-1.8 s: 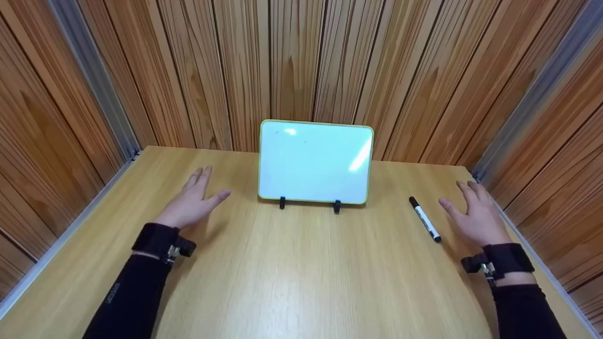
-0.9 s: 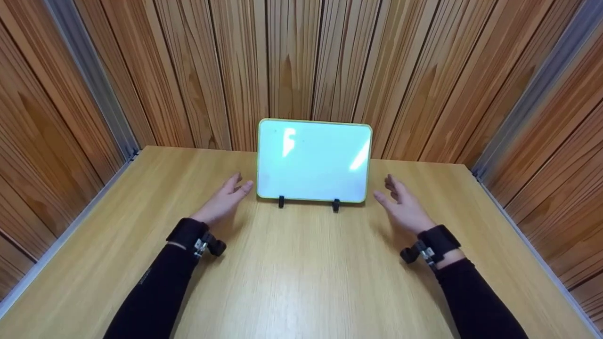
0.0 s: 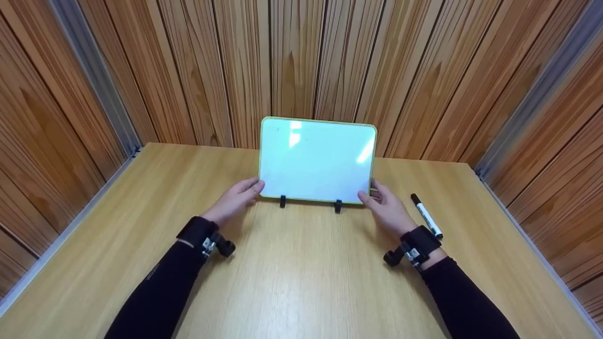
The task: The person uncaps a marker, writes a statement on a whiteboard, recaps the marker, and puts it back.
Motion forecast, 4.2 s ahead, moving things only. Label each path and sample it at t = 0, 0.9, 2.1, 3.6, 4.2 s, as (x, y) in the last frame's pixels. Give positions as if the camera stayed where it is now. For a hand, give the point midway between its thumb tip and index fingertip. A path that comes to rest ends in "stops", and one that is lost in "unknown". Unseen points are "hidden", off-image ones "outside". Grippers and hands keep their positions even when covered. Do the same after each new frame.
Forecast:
small green-framed whiteboard on stand: (317, 160) (319, 176) (322, 203) (321, 208) (321, 208)
left hand: (264, 181) (261, 200) (255, 225) (256, 235) (256, 235)
right hand: (372, 186) (378, 205) (392, 231) (402, 229) (443, 220)

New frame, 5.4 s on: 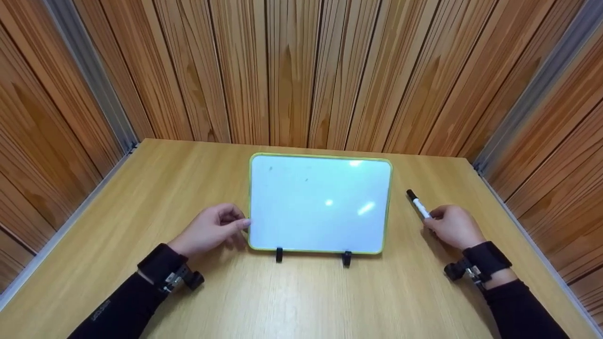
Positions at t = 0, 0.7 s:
white marker pen: (423, 211) (395, 193)
black marker cap: (411, 195) (377, 168)
left hand: (251, 223) (261, 194)
right hand: (431, 219) (407, 208)

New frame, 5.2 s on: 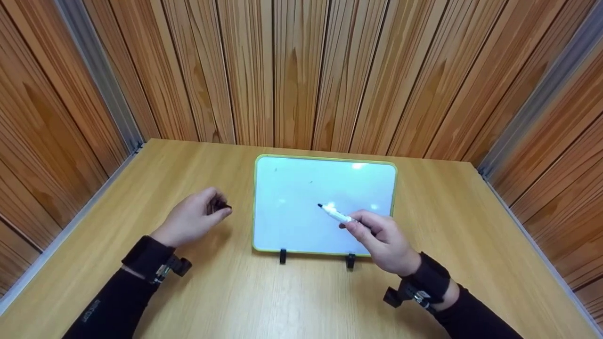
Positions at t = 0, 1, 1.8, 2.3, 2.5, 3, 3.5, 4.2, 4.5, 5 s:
white marker pen: (343, 218) (309, 237) (310, 238) (312, 236) (311, 237) (310, 239) (317, 236) (336, 230) (339, 225) (343, 221)
black marker cap: (224, 206) (195, 209) stops
left hand: (233, 209) (203, 213) (234, 193) (288, 228) (296, 235) (298, 243) (303, 249) (294, 228) (262, 194) (270, 199)
right hand: (350, 229) (313, 246) (313, 246) (313, 243) (314, 244) (313, 245) (323, 236) (328, 231) (332, 225) (334, 221)

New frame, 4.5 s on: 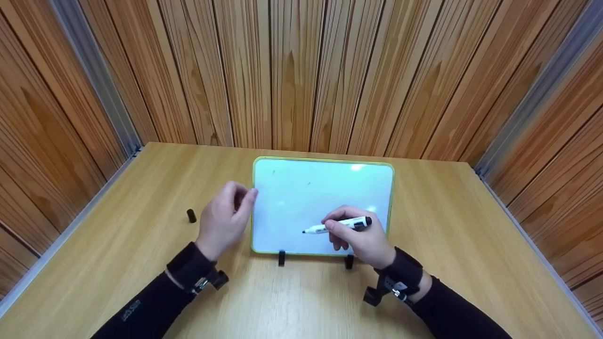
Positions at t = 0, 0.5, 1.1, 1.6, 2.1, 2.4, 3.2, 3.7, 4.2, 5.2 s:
white marker pen: (337, 226) (341, 222) (347, 214) (341, 209) (325, 208) (315, 208) (311, 206) (311, 213) stops
left hand: (260, 196) (269, 201) (278, 207) (285, 213) stops
right hand: (330, 226) (333, 222) (340, 213) (334, 208) (318, 207) (308, 206) (303, 205) (302, 211) (301, 221) (303, 217)

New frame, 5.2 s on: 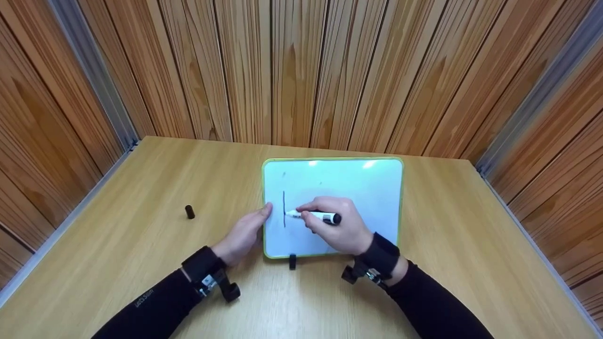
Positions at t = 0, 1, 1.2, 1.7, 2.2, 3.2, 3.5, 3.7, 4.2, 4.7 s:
white marker pen: (313, 216) (312, 212) (314, 211) (320, 209) (322, 209) (326, 204) (325, 202) (325, 202) (325, 207) (324, 212)
right hand: (303, 215) (304, 211) (306, 210) (311, 208) (315, 207) (318, 200) (318, 199) (318, 198) (317, 204) (315, 211)

